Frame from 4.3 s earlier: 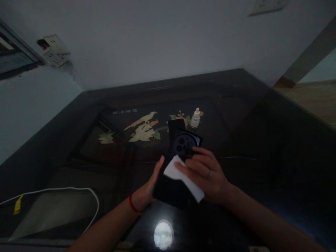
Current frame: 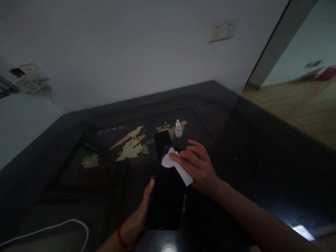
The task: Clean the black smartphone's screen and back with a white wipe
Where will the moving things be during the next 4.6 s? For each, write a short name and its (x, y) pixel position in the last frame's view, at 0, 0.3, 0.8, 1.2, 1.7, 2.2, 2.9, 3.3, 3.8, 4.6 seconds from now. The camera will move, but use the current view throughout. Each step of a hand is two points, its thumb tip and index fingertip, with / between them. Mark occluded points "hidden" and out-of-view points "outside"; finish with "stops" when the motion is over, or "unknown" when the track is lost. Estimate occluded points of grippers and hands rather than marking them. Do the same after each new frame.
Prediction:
black smartphone with round camera module: (167, 188) (166, 188) (163, 186) (164, 184) (164, 183) (163, 181) (175, 194) (166, 184) (167, 184) (168, 188)
white wipe: (176, 165) (178, 163) (171, 183) (181, 166) (179, 167) (175, 176) (178, 170) (181, 168) (179, 164) (177, 166)
left hand: (149, 178)/(176, 191) (150, 177)/(179, 192) (149, 174)/(176, 187) (149, 176)/(178, 188) (146, 179)/(175, 187) (146, 176)/(173, 184) (163, 182)/(181, 183) (153, 176)/(177, 186) (152, 178)/(176, 181) (151, 179)/(179, 186)
right hand: (179, 163)/(169, 157) (180, 164)/(171, 158) (178, 176)/(168, 170) (184, 167)/(173, 160) (180, 169)/(172, 161) (179, 175)/(170, 166) (179, 169)/(168, 161) (182, 170)/(172, 163) (181, 164)/(173, 160) (181, 166)/(169, 161)

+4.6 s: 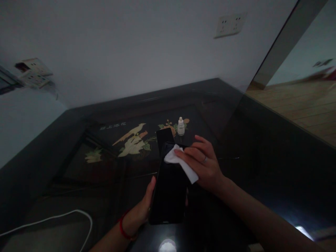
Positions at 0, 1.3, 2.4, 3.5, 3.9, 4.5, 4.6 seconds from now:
black smartphone with round camera module: (171, 183) (165, 168) (173, 184) (165, 175) (172, 183) (162, 173) (161, 171)
white wipe: (181, 162) (180, 156) (183, 152) (188, 152) (179, 152) (163, 175) (167, 172)
left hand: (154, 174)/(181, 182) (158, 164)/(165, 161) (161, 168)/(182, 169) (152, 164)/(175, 167) (159, 167)/(179, 167) (140, 163)/(157, 153) (138, 162)/(155, 151)
right hand: (184, 162)/(172, 157) (180, 157)/(178, 166) (187, 156)/(176, 148) (187, 160)/(178, 152) (183, 157)/(173, 148) (169, 175)/(160, 170) (173, 171)/(163, 165)

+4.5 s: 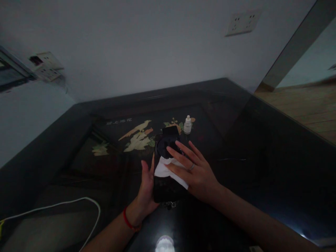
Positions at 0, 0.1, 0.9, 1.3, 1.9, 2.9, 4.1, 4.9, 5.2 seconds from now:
black smartphone with round camera module: (168, 169) (167, 167) (165, 165) (167, 166) (171, 173) (164, 163) stops
white wipe: (170, 171) (174, 169) (182, 156) (179, 162) (165, 177) (158, 207) (177, 165) (168, 207) (169, 206)
left hand: (147, 158)/(163, 149) (145, 157)/(161, 148) (148, 156)/(172, 153) (152, 156)/(169, 151) (159, 160)/(176, 162) (152, 155)/(173, 152) (150, 153)/(171, 150) (148, 153)/(168, 147) (149, 153)/(170, 149)
right hand: (176, 172)/(167, 166) (180, 168)/(170, 162) (183, 160)/(172, 156) (182, 168)/(173, 158) (173, 182)/(161, 176) (166, 204)/(159, 199) (181, 173)/(171, 160) (175, 197)/(168, 194) (177, 197)/(168, 193)

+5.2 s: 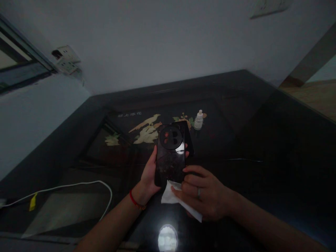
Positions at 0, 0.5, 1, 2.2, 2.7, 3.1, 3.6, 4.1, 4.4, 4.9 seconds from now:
black smartphone with round camera module: (171, 155) (187, 179) (186, 172) (181, 167) (182, 166) (182, 167) (187, 173) (182, 168) (186, 176) (184, 170)
white wipe: (178, 200) (194, 155) (199, 144) (218, 134) (213, 135) (215, 134) (200, 141) (198, 146) (187, 156) (206, 143)
left hand: (159, 146)/(179, 143) (178, 162)/(201, 170) (174, 156)/(196, 164) (170, 153)/(192, 159) (170, 153)/(191, 157) (170, 153)/(192, 158) (175, 156)/(197, 164) (172, 153)/(192, 159) (178, 158)/(195, 167) (171, 154)/(193, 159)
right hand: (187, 192)/(177, 187) (201, 156)/(192, 142) (205, 149)/(197, 137) (215, 135)/(216, 136) (209, 137)/(211, 137) (211, 137)/(213, 138) (205, 148)/(199, 141) (202, 155)/(194, 144) (195, 161)/(186, 151) (211, 150)/(202, 134)

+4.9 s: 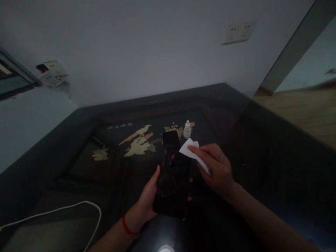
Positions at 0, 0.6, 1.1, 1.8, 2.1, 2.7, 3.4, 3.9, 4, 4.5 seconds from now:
black smartphone with round camera module: (174, 181) (172, 178) (169, 177) (177, 184) (175, 181) (171, 178) (169, 174) (178, 187) (176, 185) (176, 182)
white wipe: (192, 153) (193, 153) (185, 162) (178, 163) (178, 161) (173, 169) (177, 164) (175, 171) (172, 176) (189, 155)
left hand: (162, 166)/(183, 169) (159, 164)/(180, 167) (157, 164)/(177, 165) (168, 170)/(185, 179) (166, 168)/(182, 175) (161, 164)/(178, 163) (157, 163)/(177, 162) (171, 173)/(186, 181) (168, 170)/(182, 176) (163, 167)/(186, 173)
right hand: (197, 159)/(188, 145) (196, 161)/(186, 149) (187, 168)/(182, 157) (186, 169)/(176, 159) (187, 171)/(177, 160) (185, 173)/(174, 162) (185, 170)/(174, 159) (183, 171)/(173, 165) (180, 177)/(170, 172) (195, 160)/(185, 148)

